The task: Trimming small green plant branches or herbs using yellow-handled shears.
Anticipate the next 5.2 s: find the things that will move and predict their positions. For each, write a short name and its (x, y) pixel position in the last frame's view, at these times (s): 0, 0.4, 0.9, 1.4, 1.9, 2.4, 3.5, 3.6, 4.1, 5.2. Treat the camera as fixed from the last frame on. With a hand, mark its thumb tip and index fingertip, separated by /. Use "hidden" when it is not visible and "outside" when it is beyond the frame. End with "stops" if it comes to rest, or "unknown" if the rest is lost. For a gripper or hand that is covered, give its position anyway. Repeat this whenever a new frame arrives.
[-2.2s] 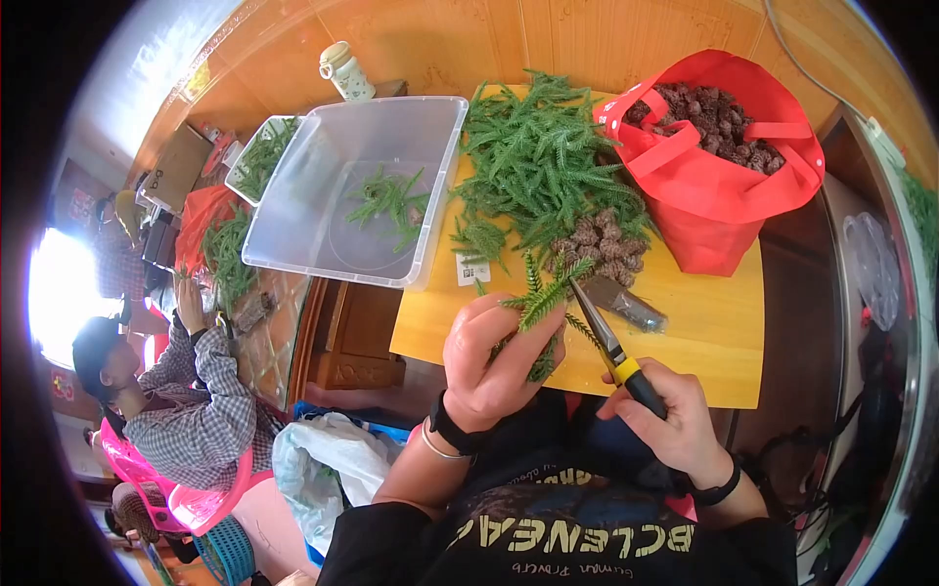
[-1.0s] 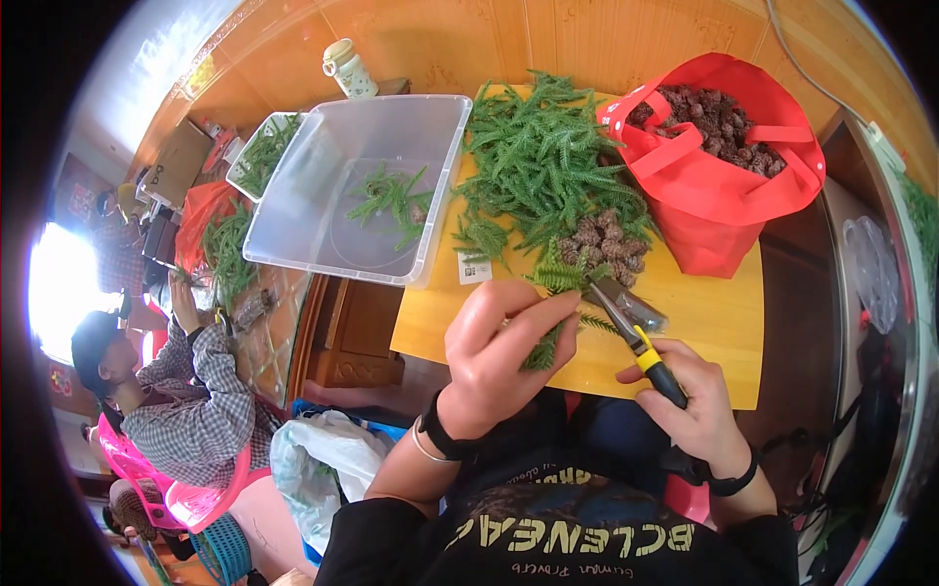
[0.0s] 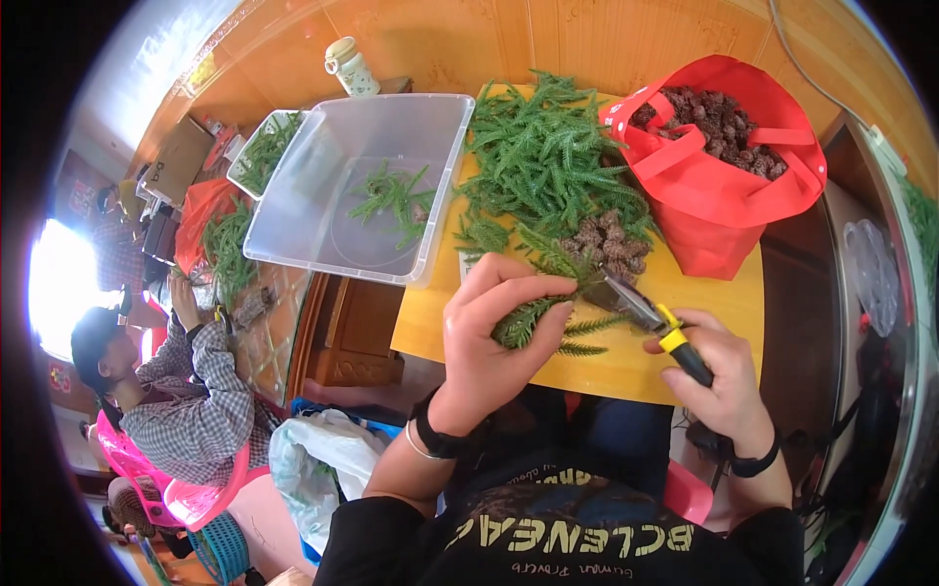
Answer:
yellow-handled pliers: (665, 330) (643, 341) (642, 339) (661, 333) (645, 331) (645, 334) (649, 345) (648, 344) (659, 334) (664, 337)
green sprig ring with pine cone: (543, 314) (540, 309) (541, 311) (531, 302) (548, 306) (550, 308) (553, 314) (553, 314) (549, 316) (568, 317)
left hand: (551, 310)/(562, 288) (549, 309)/(553, 283) (547, 308)/(557, 286) (547, 293)/(548, 270) (557, 307)/(567, 286) (558, 312)/(566, 295) (565, 313)/(574, 292) (565, 313)/(574, 293) (563, 313)/(571, 288) (576, 318)/(581, 287)
right hand: (673, 381)/(660, 348) (642, 396)/(631, 374) (644, 385)/(648, 376) (663, 388)/(660, 359) (650, 384)/(642, 360) (647, 383)/(639, 363) (646, 393)/(638, 367) (646, 394)/(638, 366) (656, 374)/(667, 360) (668, 381)/(678, 363)

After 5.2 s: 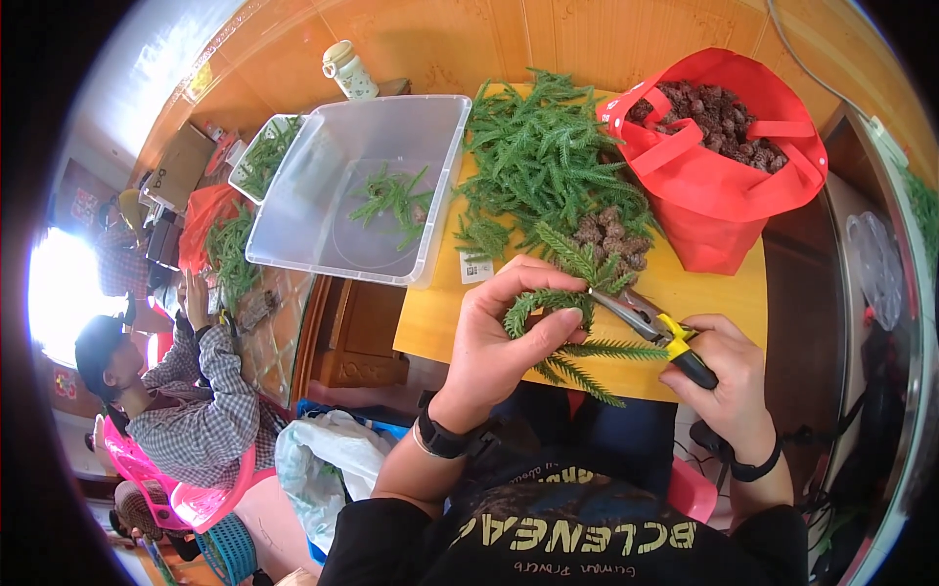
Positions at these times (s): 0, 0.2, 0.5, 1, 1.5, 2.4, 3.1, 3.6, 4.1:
yellow-handled pliers: (665, 334) (670, 333) (672, 333) (684, 345) (708, 365) (705, 394) (693, 406) (693, 433) (687, 349)
green sprig ring with pine cone: (565, 315) (562, 313) (567, 317) (566, 322) (587, 350) (589, 353) (573, 353) (561, 378) (572, 325)
left hand: (573, 316)/(578, 285) (569, 314)/(574, 284) (575, 321)/(579, 291) (581, 335)/(581, 310) (595, 365)/(601, 343) (608, 366)/(605, 346) (589, 375)/(570, 324) (576, 402)/(548, 375) (591, 345)/(579, 306)
right hand: (669, 378)/(679, 360) (670, 379)/(686, 360) (671, 376)/(693, 355) (688, 385)/(720, 364) (727, 394)/(747, 365) (758, 418)/(772, 407) (751, 441)/(751, 445) (747, 455)/(756, 461) (703, 408)/(707, 379)

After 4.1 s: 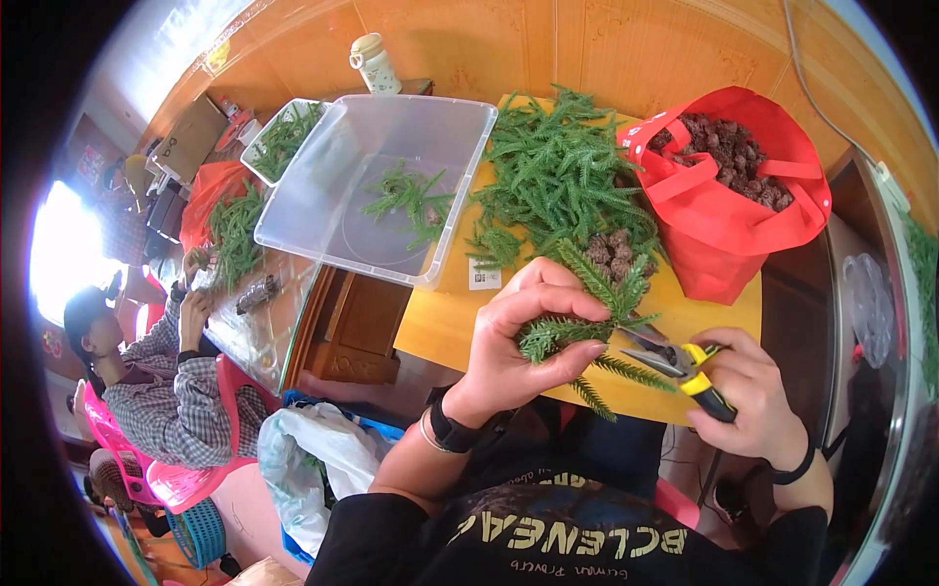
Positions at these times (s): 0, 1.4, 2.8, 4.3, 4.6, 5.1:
yellow-handled pliers: (684, 365) (676, 341) (665, 334) (662, 337) stops
green sprig ring with pine cone: (584, 333) (578, 336) (569, 327) (569, 328) (572, 327) (571, 314)
left hand: (601, 352)/(593, 315) (589, 340)/(588, 326) (582, 335)/(566, 307) (571, 316)/(568, 294) (573, 317)/(572, 293) (579, 320)/(563, 293)
right hand: (695, 421)/(700, 394) (695, 373)/(712, 356) (678, 380)/(690, 355) (682, 382)/(699, 370) (682, 380)/(702, 368) (671, 393)/(686, 370)

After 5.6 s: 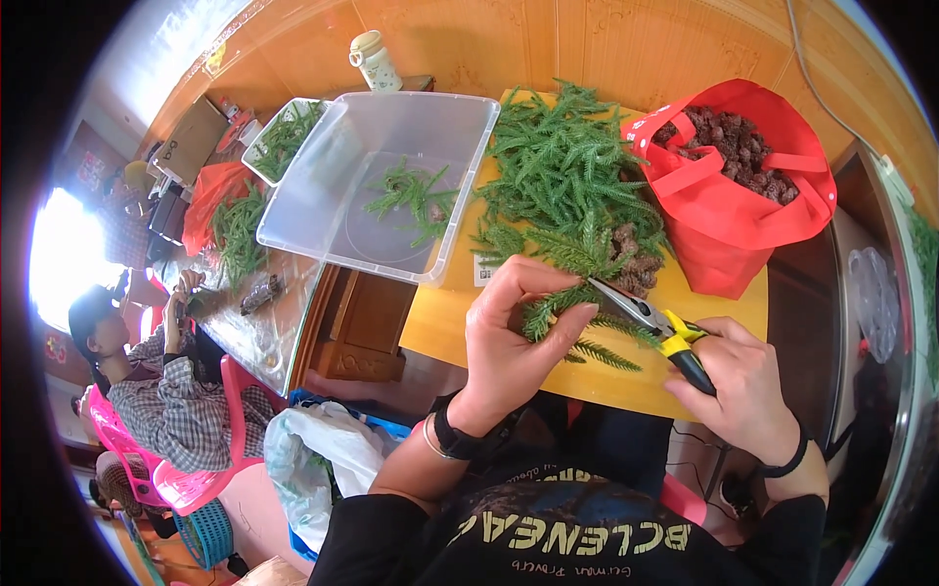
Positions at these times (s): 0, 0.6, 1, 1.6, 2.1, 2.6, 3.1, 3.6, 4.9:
yellow-handled pliers: (666, 333) (736, 325) (720, 333) (741, 330) stops
green sprig ring with pine cone: (572, 305) (418, 200) stops
green pine sprig: (499, 240) (499, 240) (503, 225) (611, 289) (620, 295) (619, 298) (632, 321) (639, 316) (640, 327)
left hand: (587, 310)/(571, 283) (519, 239)/(500, 174) (504, 255)/(512, 225) (577, 289)/(590, 265) (607, 304)/(602, 275) (593, 277)/(586, 280) (605, 291)/(600, 265) (623, 315)/(627, 302) (630, 311)/(628, 304)
right hand: (676, 383)/(696, 363) (735, 366)/(744, 359) (715, 377)/(728, 362) (653, 332)/(669, 283) (643, 325)/(645, 281) (663, 312)/(666, 274) (654, 322)/(649, 299) (648, 332)/(670, 303) (659, 316)/(664, 299)

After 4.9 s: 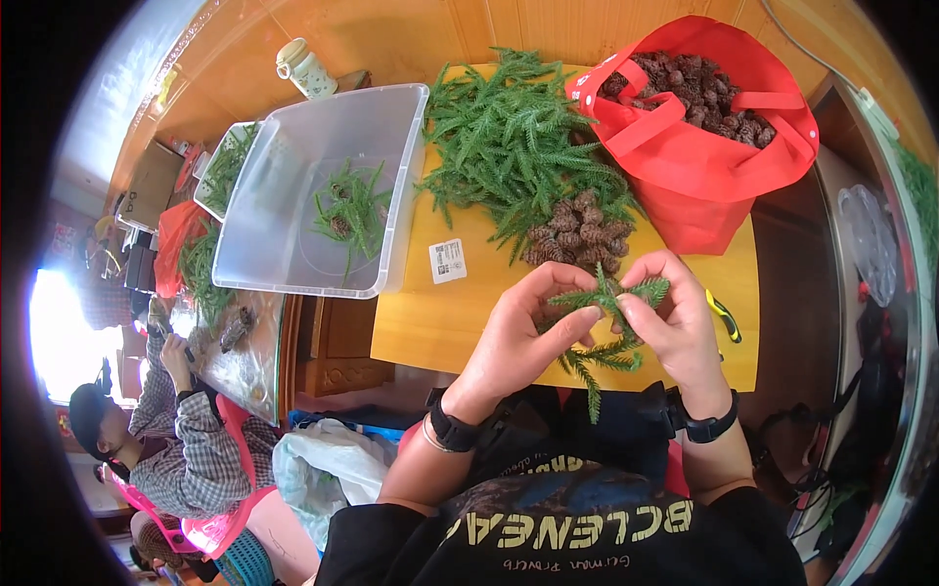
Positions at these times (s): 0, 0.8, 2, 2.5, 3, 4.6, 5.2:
yellow-handled pliers: (716, 308) (708, 305) (603, 309) (599, 305) (595, 313) (695, 300) (692, 294)
green pine sprig: (603, 319) (585, 299) (562, 285) (562, 283) (573, 288) (475, 260) (475, 260)
left hand: (589, 303)/(589, 293) (567, 291)/(558, 279) (564, 296)/(549, 290) (564, 296)/(552, 290) (563, 302)/(554, 295) (485, 253)/(467, 228) (563, 271)/(564, 269)
right hand: (626, 301)/(630, 280) (714, 347)/(715, 341) (616, 361)/(594, 353) (609, 357)/(586, 350) (595, 368)/(587, 356) (694, 339)/(708, 332) (657, 316)/(671, 300)

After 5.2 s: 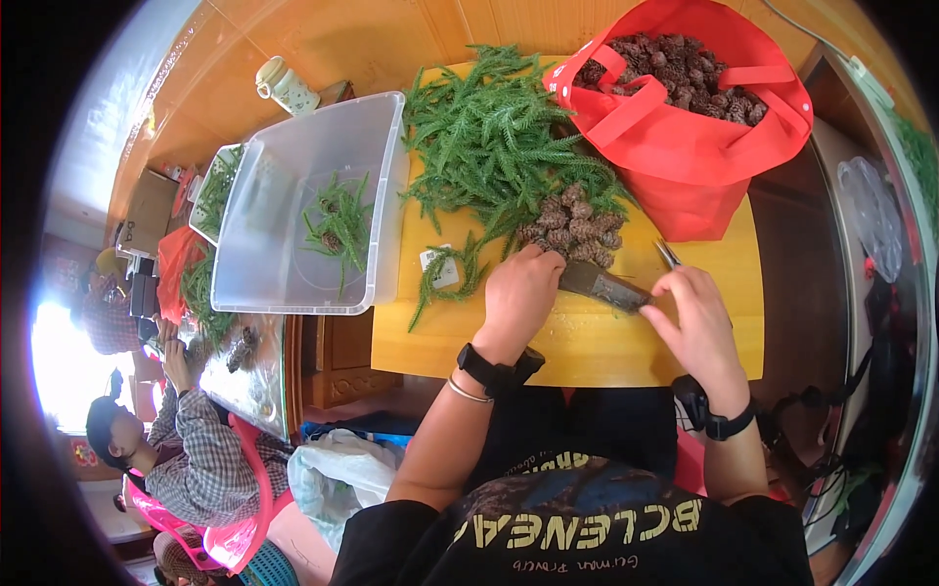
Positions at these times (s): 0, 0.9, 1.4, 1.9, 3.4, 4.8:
small brown pine cone: (538, 293) (538, 293) (538, 293) (539, 281) (589, 319) (566, 350)
thin wire piece: hidden (561, 269) (557, 279) (617, 269) (607, 299) (589, 328)
left hand: (555, 269)/(556, 267) (542, 272)/(537, 270) (539, 289)/(524, 277) (544, 291)/(545, 268) (589, 341)/(576, 289) (554, 322)/(571, 325)
right hand: (654, 309)/(668, 293) (624, 319)/(615, 296) (583, 293)/(582, 280) (631, 291)/(620, 277) (622, 317)/(624, 308) (607, 338)/(594, 313)

